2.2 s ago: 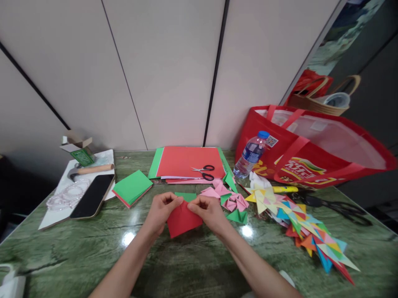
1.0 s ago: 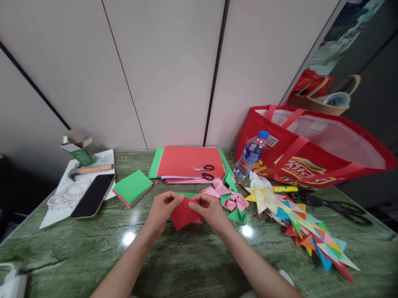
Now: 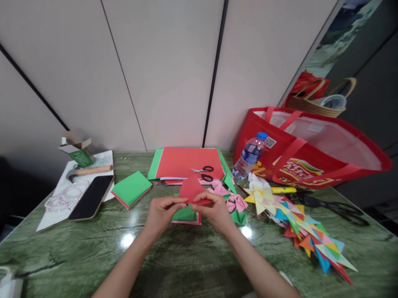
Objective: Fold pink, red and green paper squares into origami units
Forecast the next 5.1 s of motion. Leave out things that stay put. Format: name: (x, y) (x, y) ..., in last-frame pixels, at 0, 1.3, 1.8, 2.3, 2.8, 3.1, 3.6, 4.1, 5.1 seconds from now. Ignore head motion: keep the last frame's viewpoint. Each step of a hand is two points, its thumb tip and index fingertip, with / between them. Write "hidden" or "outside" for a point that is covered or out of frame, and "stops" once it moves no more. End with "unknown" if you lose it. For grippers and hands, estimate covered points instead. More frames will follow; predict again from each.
red paper square: (192, 191) (195, 190) (194, 190) (193, 191) (194, 193) (193, 195) (192, 195) (188, 195) (195, 199)
left hand: (186, 204)/(188, 201) (188, 200)/(189, 200) (192, 205)/(191, 199) (189, 204)/(188, 202) (190, 205)/(189, 201) (192, 207)/(191, 204) (191, 206)/(190, 205) (187, 205)/(185, 202) (192, 212)/(192, 210)
right hand: (191, 207)/(194, 203) (194, 200)/(197, 200) (194, 200)/(204, 197) (193, 201)/(204, 198) (193, 203)/(195, 197) (191, 206)/(194, 200) (190, 207)/(193, 200) (199, 206)/(192, 199) (193, 215)/(191, 207)

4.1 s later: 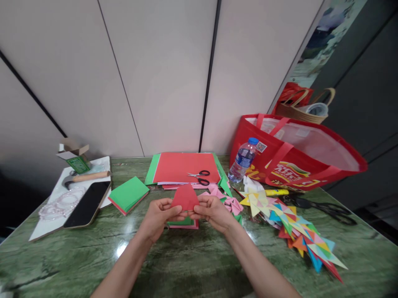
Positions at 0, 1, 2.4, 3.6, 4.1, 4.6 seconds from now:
red paper square: (185, 199) (192, 203) (191, 212) (194, 228) (188, 221) (181, 218)
left hand: (184, 208)/(183, 206) (189, 215)/(189, 214) (188, 210)/(191, 210) (196, 216)/(197, 219) (192, 210)/(192, 209) (185, 205)/(185, 203)
right hand: (195, 209)/(189, 203) (190, 218)/(188, 210) (198, 205)/(199, 201) (196, 205)/(197, 212) (195, 208)/(193, 207) (189, 211)/(181, 203)

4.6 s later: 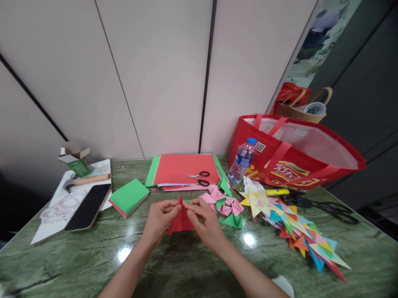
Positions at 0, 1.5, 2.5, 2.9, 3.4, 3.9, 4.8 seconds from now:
red paper square: (181, 219) (187, 231) (189, 232) (191, 231) (190, 231) (191, 230) (194, 230)
left hand: (185, 206)/(185, 204) (191, 221)/(188, 225) (194, 225)/(185, 230) (194, 225)/(187, 230) (194, 223)/(190, 227) (196, 225)/(188, 230) (194, 216)/(190, 216)
right hand: (189, 212)/(181, 204) (189, 216)/(187, 212) (189, 215)/(192, 208) (191, 209)/(194, 214) (191, 211)/(191, 214) (192, 209)/(192, 213) (191, 210)/(193, 217)

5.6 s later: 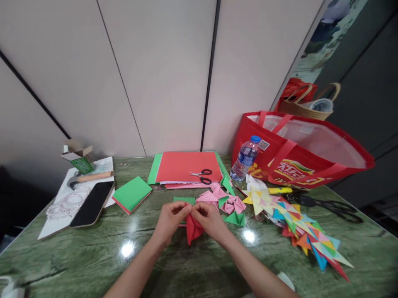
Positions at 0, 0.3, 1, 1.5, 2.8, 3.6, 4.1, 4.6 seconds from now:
red paper square: (193, 228) (190, 227) (180, 216) (180, 214) (187, 206) (188, 213) (191, 207) (194, 210)
left hand: (191, 207)/(191, 210) (191, 206)/(187, 215) (179, 196)/(176, 204) (185, 200)/(185, 202) (185, 207)/(184, 205) (188, 209)/(185, 204) (188, 209)/(191, 206) (190, 207)/(192, 211)
right hand: (190, 210)/(192, 217) (190, 210)/(191, 217) (189, 210)/(192, 219) (188, 210)/(191, 217) (194, 208)/(193, 202) (193, 208)/(194, 208) (193, 208)/(193, 207) (195, 207)/(198, 204)

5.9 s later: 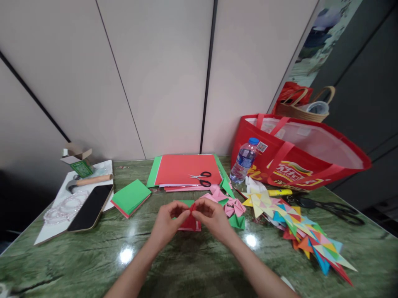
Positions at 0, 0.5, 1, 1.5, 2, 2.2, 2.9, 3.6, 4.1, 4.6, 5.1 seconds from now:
red paper square: (191, 218) (191, 214) (194, 220) (193, 235) (192, 237) (191, 235) (186, 225) (187, 228) (187, 224) (183, 221) (184, 217)
left hand: (191, 212)/(189, 212) (194, 218)/(197, 226) (196, 220)/(196, 231) (200, 225)/(191, 238) (201, 225)/(195, 236) (200, 224)/(197, 234) (192, 211)/(195, 220) (193, 211)/(196, 226) (191, 210)/(192, 223) (189, 206)/(185, 215) (188, 208)/(185, 216)
right hand: (193, 213)/(193, 210) (192, 216)/(192, 211) (191, 218)/(192, 217) (192, 212)/(197, 222) (188, 217)/(193, 219) (189, 216)/(190, 214) (190, 213)/(187, 212) (190, 216)/(190, 215) (190, 213)/(190, 211) (190, 216)/(187, 211) (193, 217)/(186, 211)

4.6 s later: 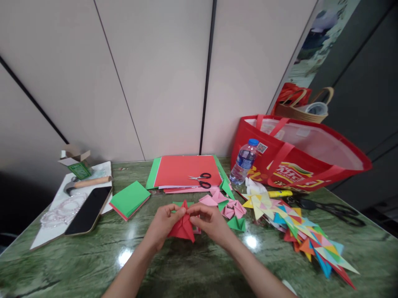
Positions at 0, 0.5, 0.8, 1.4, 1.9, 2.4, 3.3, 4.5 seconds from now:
red paper square: (183, 224) (184, 219) (186, 221) (186, 217) (188, 211) stops
left hand: (189, 209)/(185, 218) (188, 210)/(185, 219) (189, 213)/(187, 221) (192, 213)/(185, 222) (189, 211)/(194, 218) (197, 218)/(195, 216) (194, 219)/(197, 216) (191, 221)/(194, 215)
right hand: (190, 219)/(187, 213) (193, 220)/(186, 213) (194, 220)/(189, 216) (192, 219)/(191, 216) (193, 215)/(198, 212) (194, 213)/(199, 212) (195, 211)/(191, 205) (196, 207)/(194, 209)

